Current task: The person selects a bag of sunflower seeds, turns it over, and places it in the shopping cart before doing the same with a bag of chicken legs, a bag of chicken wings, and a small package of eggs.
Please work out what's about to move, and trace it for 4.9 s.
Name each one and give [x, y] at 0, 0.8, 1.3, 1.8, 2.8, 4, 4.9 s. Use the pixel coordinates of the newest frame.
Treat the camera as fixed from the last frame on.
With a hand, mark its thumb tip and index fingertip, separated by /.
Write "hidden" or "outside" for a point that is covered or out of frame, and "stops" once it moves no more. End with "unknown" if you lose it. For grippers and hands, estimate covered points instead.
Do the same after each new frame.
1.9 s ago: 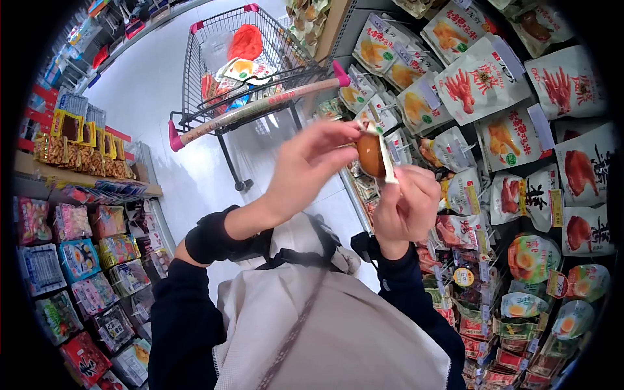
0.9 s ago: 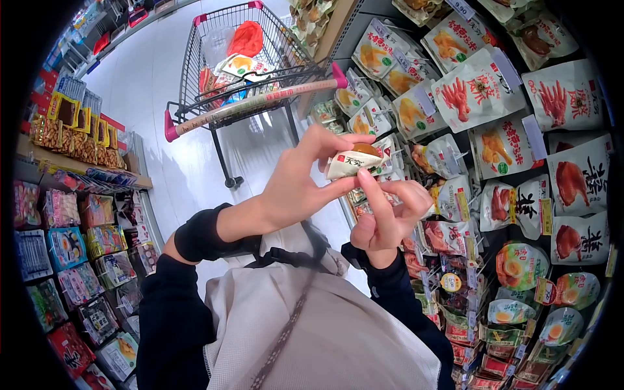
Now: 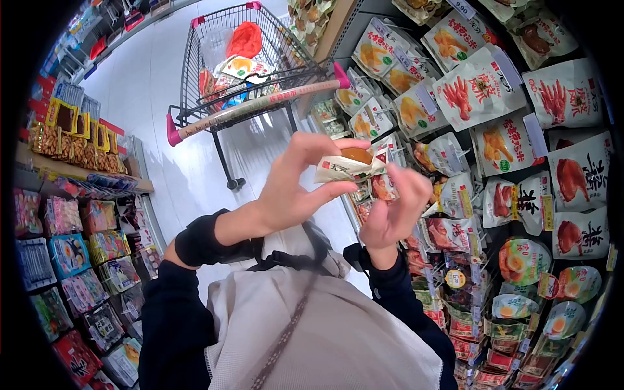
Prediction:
small egg package: [351, 166] [360, 127] [287, 52] [220, 40] hidden hidden hidden
left hand: [351, 188]/[334, 152] [359, 130]/[343, 108] [282, 54]/[260, 43] [221, 38]/[212, 37] [250, 75]/[247, 74] [269, 101]/[265, 91] [249, 249]/[250, 234]
right hand: [375, 194]/[393, 165] [380, 135]/[379, 125] [388, 82]/[376, 80] [344, 49]/[339, 49] [329, 60]/[327, 59] [371, 173]/[370, 167] [343, 293]/[344, 287]

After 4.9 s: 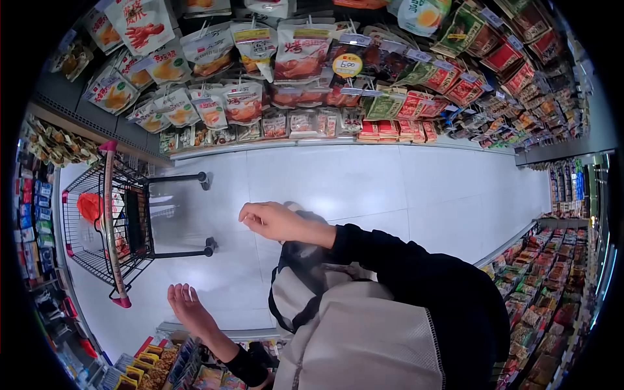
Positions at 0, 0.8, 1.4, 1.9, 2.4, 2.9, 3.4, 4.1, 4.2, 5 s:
red bag of sunflower seeds: [409, 107] [409, 107] [409, 107] [409, 107] [409, 107] [409, 107] [413, 108] [417, 150] [414, 151] [413, 144]
left hand: [177, 293]/[172, 285] [322, 158]/[319, 154] [408, 137]/[408, 138] [405, 163]/[405, 163] [417, 158]/[417, 158] [424, 147]/[425, 148] [418, 151]/[418, 151] [422, 150]/[410, 146] stops
right hand: [249, 224]/[246, 220] [383, 157]/[381, 154] [420, 145]/[418, 143] [417, 173]/[415, 170] [424, 143]/[424, 138] [429, 100]/[428, 97] [426, 106]/[423, 105] [427, 132]/[423, 135] [425, 134]/[421, 137] [430, 138]/[426, 137]

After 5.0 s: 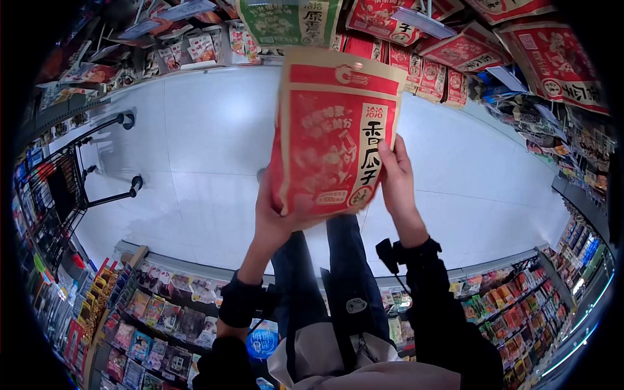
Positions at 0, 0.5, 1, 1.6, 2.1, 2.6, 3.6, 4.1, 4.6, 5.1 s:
red bag of sunflower seeds: [336, 136] [378, 164] [380, 171] [385, 209] [394, 242] outside hidden hidden hidden hidden
left hand: [308, 199]/[280, 163] [378, 247]/[381, 221] [353, 267]/[365, 244] [343, 223]/[343, 178] [352, 263]/[367, 232] outside outside [88, 373]/[80, 359] unknown
right hand: [382, 144]/[378, 131] [362, 216]/[374, 188] [381, 217]/[393, 190] [382, 224]/[393, 195] [397, 246]/[407, 212] [370, 371]/[385, 307] unknown

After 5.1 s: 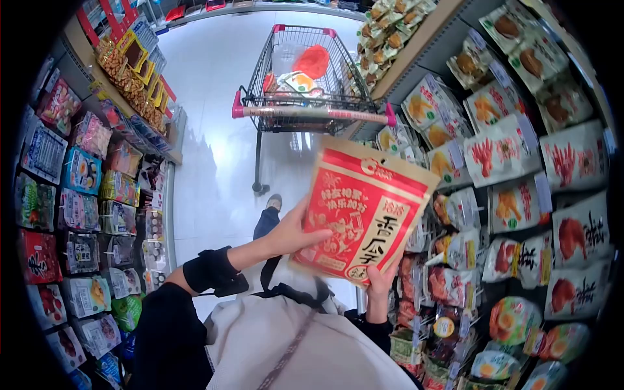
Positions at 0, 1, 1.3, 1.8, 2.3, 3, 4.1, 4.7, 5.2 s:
red bag of sunflower seeds: [361, 213] [312, 73] [312, 103] [304, 96] [297, 101] [301, 96] stops
wire shopping cart with pink corners: [307, 86] [307, 86] [307, 86] [307, 86] [307, 86] [304, 82] [314, 101] [317, 132] [325, 153]
left hand: [331, 235]/[327, 197] [308, 39]/[304, 33] [309, 68]/[311, 64] [311, 67]/[312, 66] [295, 71]/[295, 70] [297, 56]/[299, 52] [281, 141]/[285, 133] [282, 183]/[288, 173] [281, 190]/[287, 179]
right hand: [369, 267]/[398, 238] [364, 96]/[361, 97] [367, 98]/[364, 102] [376, 103]/[373, 106] [371, 104]/[368, 108] [356, 112]/[362, 104] [362, 146]/[368, 139] [368, 186]/[374, 178] [334, 294]/[337, 288]

